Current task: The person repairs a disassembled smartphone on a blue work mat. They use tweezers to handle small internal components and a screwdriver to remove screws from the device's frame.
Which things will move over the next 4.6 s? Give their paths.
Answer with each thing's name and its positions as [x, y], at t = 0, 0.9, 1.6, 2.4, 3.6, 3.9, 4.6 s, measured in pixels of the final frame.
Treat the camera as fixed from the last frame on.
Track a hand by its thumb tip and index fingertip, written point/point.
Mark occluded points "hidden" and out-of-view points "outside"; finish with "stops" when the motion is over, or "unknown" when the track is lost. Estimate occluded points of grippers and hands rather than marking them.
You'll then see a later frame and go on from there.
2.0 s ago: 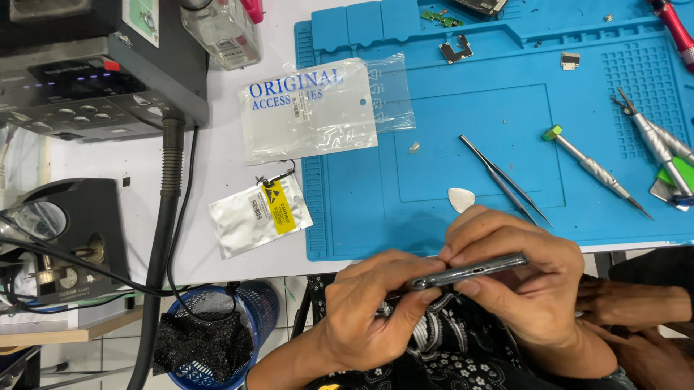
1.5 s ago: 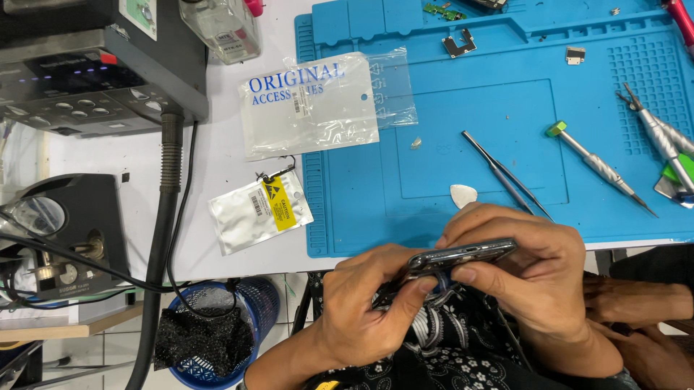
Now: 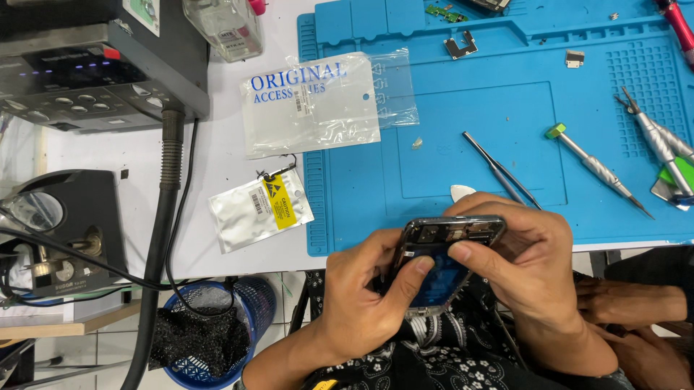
opened smartphone body with exposed battery: [442, 263] [436, 264] [456, 208] [436, 223] [429, 228] [422, 224] [402, 230]
left hand: [426, 261]/[422, 235] [425, 253]/[423, 233] [423, 262]/[407, 206] [378, 249]/[355, 210] [371, 258]/[350, 218] [369, 254]/[350, 211] [350, 246]/[324, 202]
right hand: [454, 245]/[454, 236] [450, 236]/[451, 228] [518, 185]/[514, 175] [505, 229]/[515, 203] [506, 234]/[511, 203] [498, 223]/[501, 206] [474, 233]/[469, 207]

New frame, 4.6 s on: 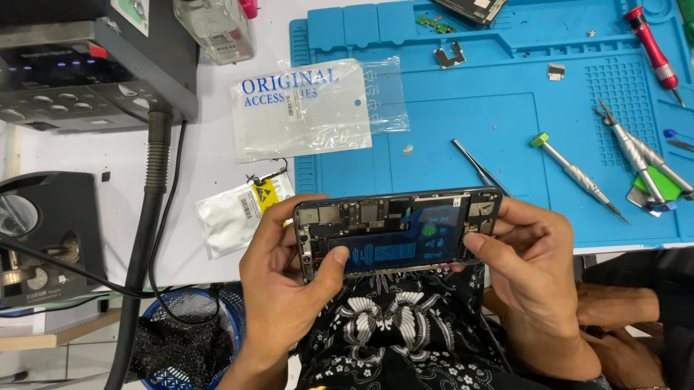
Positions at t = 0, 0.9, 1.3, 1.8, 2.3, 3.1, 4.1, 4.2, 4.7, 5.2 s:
opened smartphone body with exposed battery: [397, 233] [400, 208] [367, 204] [378, 180] [403, 181] [407, 185] [441, 175] [440, 178] [443, 184] [433, 188]
left hand: [345, 248]/[319, 204] [370, 236]/[338, 190] [338, 221]/[302, 173] [356, 187]/[336, 136] [399, 193]/[367, 140] [404, 205]/[357, 134] [443, 211]/[438, 209] [438, 206]/[437, 213] [441, 221]/[442, 221] [429, 222]/[440, 216]
right hand: [466, 236]/[461, 210] [471, 225]/[466, 193] [455, 243]/[442, 221] [428, 221]/[420, 192] [428, 214]/[429, 177] [432, 226]/[437, 185] [455, 223]/[469, 180] [455, 225]/[470, 184] [454, 235]/[473, 196] [452, 240]/[466, 203]

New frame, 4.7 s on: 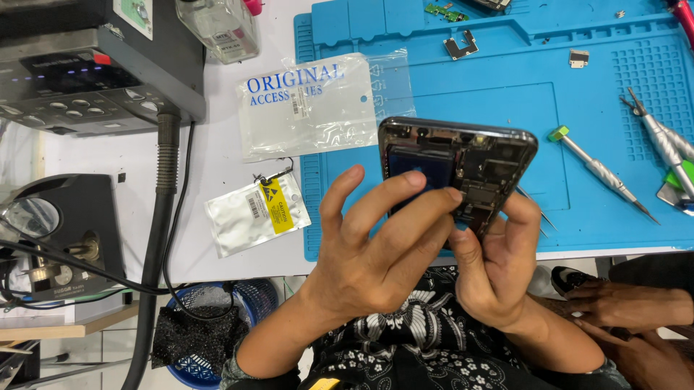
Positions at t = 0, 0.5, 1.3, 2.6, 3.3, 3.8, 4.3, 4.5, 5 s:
opened smartphone body with exposed battery: [450, 182] [439, 187] [446, 191] [455, 225] [434, 225] [435, 217] [432, 213] [431, 207] [432, 222]
left hand: [444, 223]/[446, 222] [432, 224]/[445, 217] [454, 242]/[403, 154] [444, 260]/[424, 211] [439, 251]/[412, 205] [437, 249]/[414, 199] [438, 247]/[410, 195] [435, 249]/[411, 196] [438, 260]/[417, 197]
right hand: [463, 235]/[483, 193] [461, 240]/[476, 201] [468, 238]/[482, 192] [463, 264]/[494, 229] [457, 265]/[483, 224] [457, 261]/[479, 216] [457, 258]/[473, 213] [459, 259]/[470, 206] [470, 271]/[489, 198]

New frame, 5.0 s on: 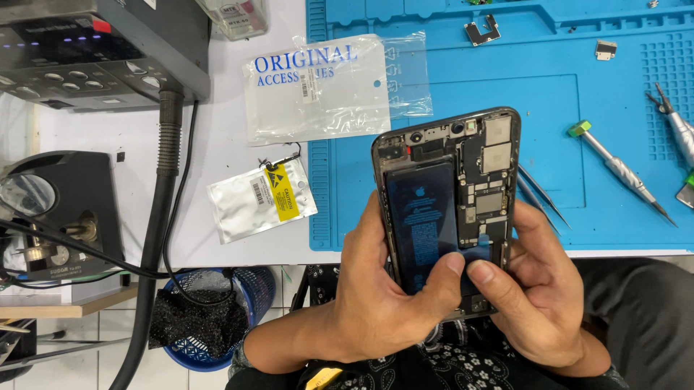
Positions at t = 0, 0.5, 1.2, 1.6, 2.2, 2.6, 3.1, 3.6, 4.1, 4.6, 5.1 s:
opened smartphone body with exposed battery: [448, 214] [449, 212] [383, 155] [412, 159] [462, 211] [452, 256] [451, 263] [445, 265] [442, 271] stops
left hand: [458, 255]/[436, 188] [449, 240]/[437, 188] [392, 188]/[370, 164] [359, 187]/[351, 170] [426, 246]/[417, 205] [448, 247]/[446, 197] [452, 246]/[447, 214] [448, 249]/[437, 218] [442, 250]/[439, 213] stops
right hand: [483, 267]/[506, 192] [471, 242]/[472, 198] [456, 247]/[467, 164] [509, 187]/[526, 109] [517, 188]/[528, 135] [481, 244]/[488, 193] [479, 254]/[495, 203] [473, 258]/[488, 213] [472, 259]/[480, 204] stops

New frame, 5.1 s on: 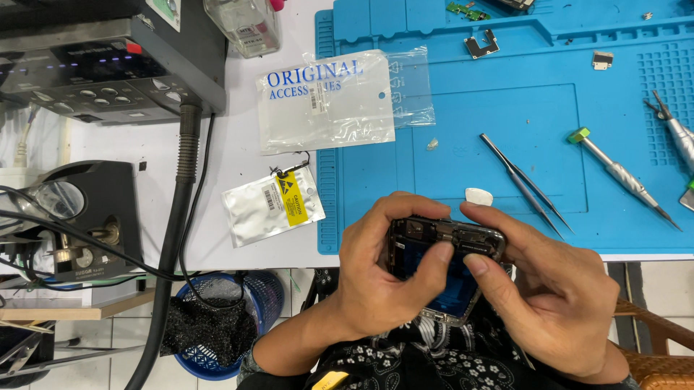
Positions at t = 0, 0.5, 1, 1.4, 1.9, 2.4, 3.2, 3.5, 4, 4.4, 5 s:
opened smartphone body with exposed battery: [439, 266] [440, 238] [428, 201] [401, 204] [422, 206] [430, 204] stops
dark metal tweezers: [525, 183] [525, 183] [525, 183] [525, 183] [566, 170] stops
black phone display panel: [511, 3] [511, 3] [511, 3] [511, 3] [511, 3] [511, 3] [511, 3] outside [315, 101] [333, 187] [332, 147]
left hand: [445, 247]/[439, 211] [436, 217]/[405, 138] [442, 242]/[419, 160] [414, 237]/[404, 154] [430, 247]/[438, 160] [433, 252]/[443, 161] [393, 249]/[374, 168] [392, 255]/[366, 176] [326, 190]/[288, 112] [386, 148]/[386, 140] [392, 134]/[388, 131]
right hand: [471, 255]/[475, 204] [474, 217]/[479, 176] [485, 201]/[493, 145] [517, 192]/[535, 171] [563, 175]/[575, 170] [567, 170]/[579, 170] [510, 29]/outside [469, 0]/outside [474, 119]/[455, 12] [455, 178]/[439, 125] [427, 180]/[426, 161]

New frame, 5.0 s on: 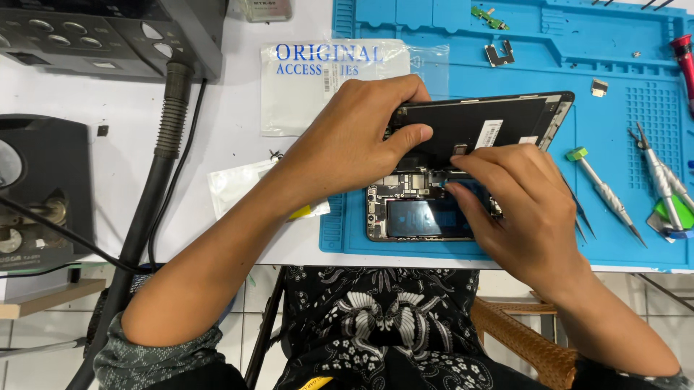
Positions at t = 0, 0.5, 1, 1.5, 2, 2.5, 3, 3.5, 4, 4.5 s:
black phone display panel: [472, 132] [465, 135] [463, 144] [454, 151] [454, 151] [456, 154] [452, 156] [437, 162] stops
left hand: [427, 130]/[421, 126] [434, 134]/[430, 125] [422, 147]/[413, 140] [421, 150]/[413, 145] [419, 152]/[412, 152] [422, 156]/[415, 156] [417, 157]/[414, 158] stops
right hand: [453, 182]/[456, 162] [472, 191]/[452, 182] [475, 196]/[436, 181] [473, 194]/[433, 180] [473, 195]/[431, 182] [475, 195]/[431, 183] [470, 186]/[431, 179] [448, 194]/[432, 186] [478, 192]/[431, 181] [469, 194]/[431, 181]

